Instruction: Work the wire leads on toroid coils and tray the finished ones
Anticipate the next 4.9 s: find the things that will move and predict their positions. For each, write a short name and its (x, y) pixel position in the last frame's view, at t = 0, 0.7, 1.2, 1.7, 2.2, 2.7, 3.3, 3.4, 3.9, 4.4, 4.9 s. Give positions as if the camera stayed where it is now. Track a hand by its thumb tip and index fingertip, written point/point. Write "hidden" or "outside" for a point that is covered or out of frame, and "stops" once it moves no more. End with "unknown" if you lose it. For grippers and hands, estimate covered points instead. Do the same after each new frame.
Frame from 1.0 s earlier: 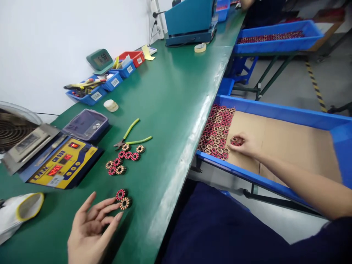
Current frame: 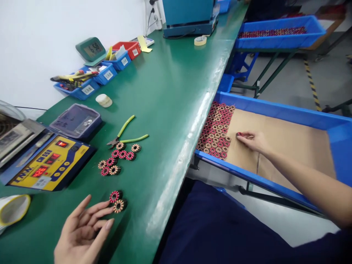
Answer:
bunch of red and tan toroid coils: (243, 136) (239, 138) (232, 132) (228, 136) (228, 136) hidden hidden hidden hidden hidden hidden
bunch of red and tan toroid coils: (129, 153) (129, 153) (129, 153) (129, 153) (129, 153) (129, 153) (129, 153) (129, 153) (130, 164) (129, 164) (239, 124)
left hand: (111, 217)/(91, 195) (112, 214)/(95, 196) (114, 217)/(99, 198) (118, 217)/(100, 198) (119, 219)/(100, 199) (118, 219)/(92, 198) (133, 216)/(84, 191) (133, 216)/(83, 192) (130, 217)/(83, 192) (127, 214)/(89, 192) (125, 212)/(88, 190)
right hand: (235, 136)/(237, 138) (233, 132)/(233, 133) (231, 130)/(231, 129) (233, 133)/(233, 134) (229, 145)/(229, 146) (202, 161)/(202, 154) (136, 171)/(126, 138) (131, 169)/(119, 140) (129, 175)/(120, 152) (128, 169)/(133, 163) (230, 118)/(233, 120)

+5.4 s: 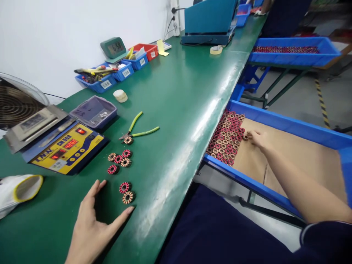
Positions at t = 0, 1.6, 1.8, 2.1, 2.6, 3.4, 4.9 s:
bunch of red and tan toroid coils: (246, 135) (230, 129) hidden hidden hidden hidden hidden
bunch of red and tan toroid coils: (124, 158) (124, 158) (124, 158) (124, 158) (123, 162) (130, 159) (253, 124)
left hand: (130, 204)/(98, 177) (133, 206)/(104, 181) (136, 208)/(104, 181) (134, 210)/(98, 180) (134, 209)/(101, 179) (124, 203)/(97, 179) unknown

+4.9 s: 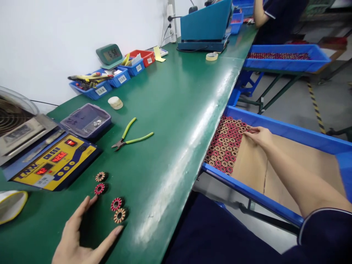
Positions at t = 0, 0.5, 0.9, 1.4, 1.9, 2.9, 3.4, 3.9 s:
bunch of four toroid coils: (109, 197) (109, 197) (109, 197) (109, 197) (109, 197) (103, 217) (99, 223) (94, 231)

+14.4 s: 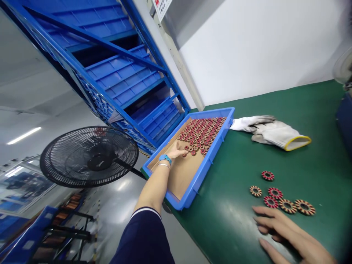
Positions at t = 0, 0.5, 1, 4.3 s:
bunch of red and tan toroid coils: (188, 149) (190, 149) (192, 149) (256, 228)
left hand: (188, 149)/(184, 143) (193, 149)/(189, 146) (195, 152)/(191, 147) (201, 146)/(198, 146)

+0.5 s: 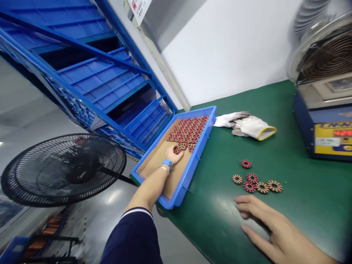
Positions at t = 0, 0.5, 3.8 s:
bunch of red and tan toroid coils: (180, 149) (181, 148) (238, 213)
left hand: (183, 149)/(179, 146) (184, 151)/(180, 147) (189, 145)/(186, 145)
right hand: (245, 223)/(237, 214) (247, 229)/(236, 220) (246, 242)/(245, 248)

